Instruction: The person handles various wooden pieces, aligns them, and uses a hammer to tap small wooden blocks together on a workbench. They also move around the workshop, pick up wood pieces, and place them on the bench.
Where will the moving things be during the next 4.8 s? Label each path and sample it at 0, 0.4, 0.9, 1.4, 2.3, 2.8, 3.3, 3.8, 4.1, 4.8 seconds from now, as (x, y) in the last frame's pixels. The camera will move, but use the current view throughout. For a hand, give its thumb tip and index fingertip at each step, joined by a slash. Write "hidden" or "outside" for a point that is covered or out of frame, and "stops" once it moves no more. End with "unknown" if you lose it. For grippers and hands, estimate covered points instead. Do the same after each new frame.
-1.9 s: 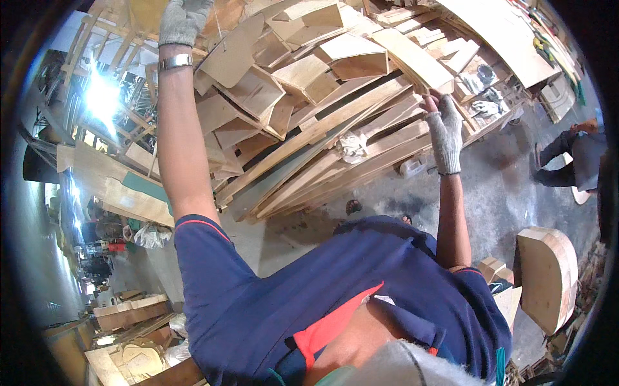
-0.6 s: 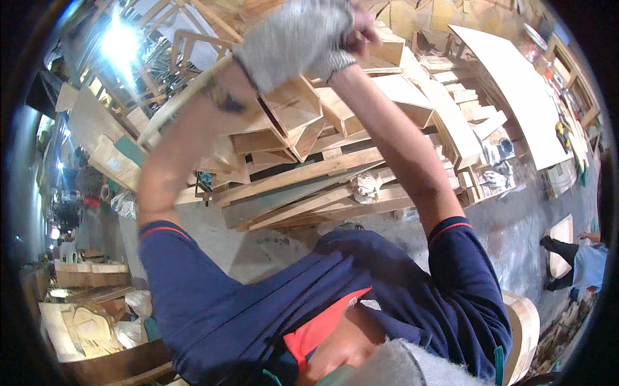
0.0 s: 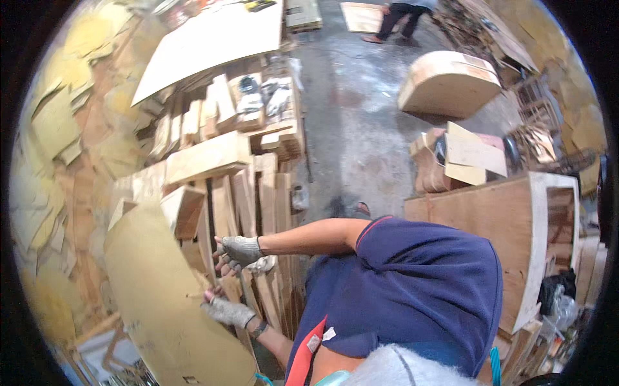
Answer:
L-shaped cardboard template: hidden hidden hidden hidden hidden hidden hidden (417, 29) (412, 22) outside
large tan cardboard template: (166, 299) (157, 280) hidden hidden hidden hidden hidden hidden hidden hidden
left hand: (206, 293)/(210, 291) (244, 234)/(230, 247) (374, 116)/(358, 106) (391, 67)/(382, 62) (341, 98)/(329, 93) (343, 103)/(327, 99) (351, 107)/(338, 107) (390, 24)/(386, 27) (408, 14)/(407, 17) outside
right hand: (217, 236)/(215, 257) (378, 162)/(369, 172) (410, 220)/(408, 226) (402, 210)/(400, 216) (479, 197)/(478, 201) (482, 203)/(479, 206) (487, 149)/(484, 151) (436, 34)/(430, 35) (430, 26)/(425, 27) (440, 7)/(438, 9)

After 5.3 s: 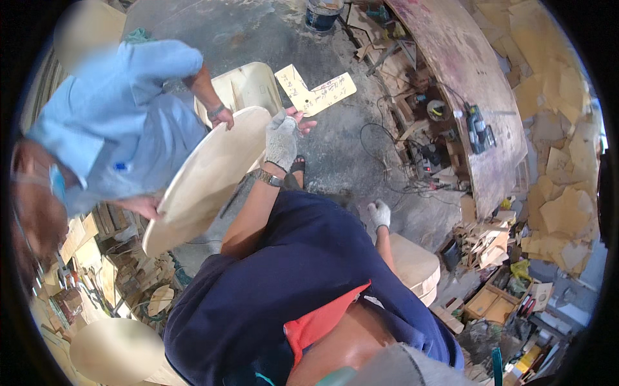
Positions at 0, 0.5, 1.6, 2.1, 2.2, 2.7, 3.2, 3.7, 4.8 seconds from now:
L-shaped cardboard template: (311, 96) (285, 44) outside outside outside outside outside outside outside
left hand: (297, 114)/(298, 111) (274, 49)/(272, 52) outside outside outside outside outside outside outside
right hand: (370, 204)/(373, 207) (361, 158)/(361, 163) (327, 31)/(328, 35) (300, 6)/(301, 11) outside/(294, 4) outside outside outside outside

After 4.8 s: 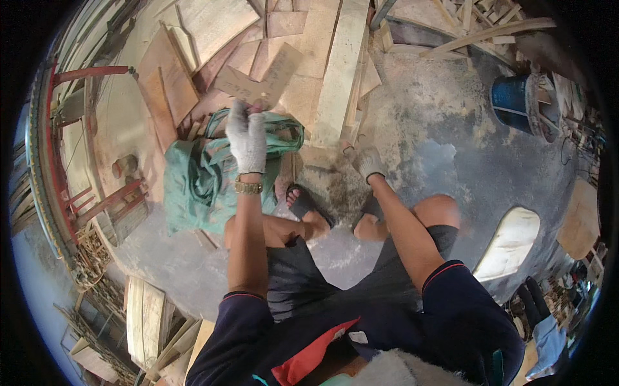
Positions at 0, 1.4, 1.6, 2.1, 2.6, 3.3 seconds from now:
L-shaped cardboard template: (261, 83) (216, 89) (227, 84) (213, 86) (230, 78) hidden
stack of small plywood boards: hidden (317, 92) (317, 92) (317, 92) (333, 89) (334, 117)
wide plywood offcut: (305, 96) (302, 89) (293, 79) (276, 125) stops
left hand: (257, 109)/(258, 104) (218, 103)/(221, 104) (223, 100)/(227, 100) (221, 103)/(219, 98) (223, 98)/(224, 101) (246, 96)/(248, 84)
right hand: (344, 146)/(358, 144) (343, 77)/(338, 81) (251, 82)/(251, 85) (302, 95)/(310, 91) (329, 80)/(340, 82) (361, 98)/(371, 93)

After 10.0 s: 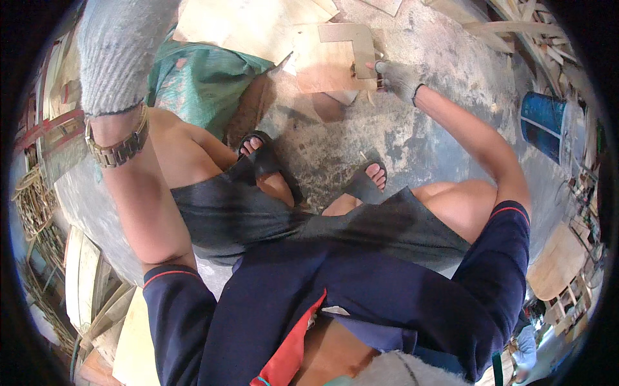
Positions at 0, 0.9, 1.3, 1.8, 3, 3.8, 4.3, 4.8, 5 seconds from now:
L-shaped cardboard template: (358, 43) (357, 37) (394, 34) hidden hidden (571, 292) hidden hidden hidden
stack of small plywood boards: (329, 62) (332, 49) (360, 53) hidden hidden hidden hidden hidden hidden
right hand: (367, 61)/(370, 70) (368, 36)/(359, 51) (381, 57)/(384, 91) unknown

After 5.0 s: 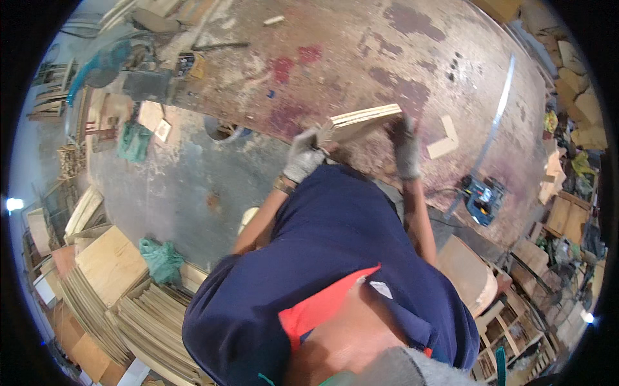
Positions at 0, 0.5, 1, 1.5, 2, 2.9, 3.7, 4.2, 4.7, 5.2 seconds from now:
stack of small plywood boards: (360, 124) (330, 119) (319, 109) (319, 107) (328, 103) (310, 107) (273, 92) (273, 91) (298, 105) (351, 108)
claw hammer: (221, 46) (221, 46) (221, 46) (221, 46) (221, 46) (221, 46) (221, 46) (237, 39) (375, 81) (408, 109)
left hand: (332, 146)/(326, 131) (301, 121)/(304, 115) (308, 110)/(299, 107) (322, 114)/(311, 104) (341, 118)/(317, 106) (303, 117)/(293, 108) (271, 98)/(262, 97) (271, 98)/(260, 98) (287, 122)/(282, 110) (342, 121)/(335, 108)
right hand: (414, 121)/(400, 109) (358, 109)/(359, 103) (350, 124)/(357, 126) (335, 132)/(340, 125) (347, 127)/(348, 124) (329, 136)/(330, 131) (249, 52)/(253, 43) (247, 50)/(251, 46) (377, 103)/(376, 107) (404, 122)/(407, 118)

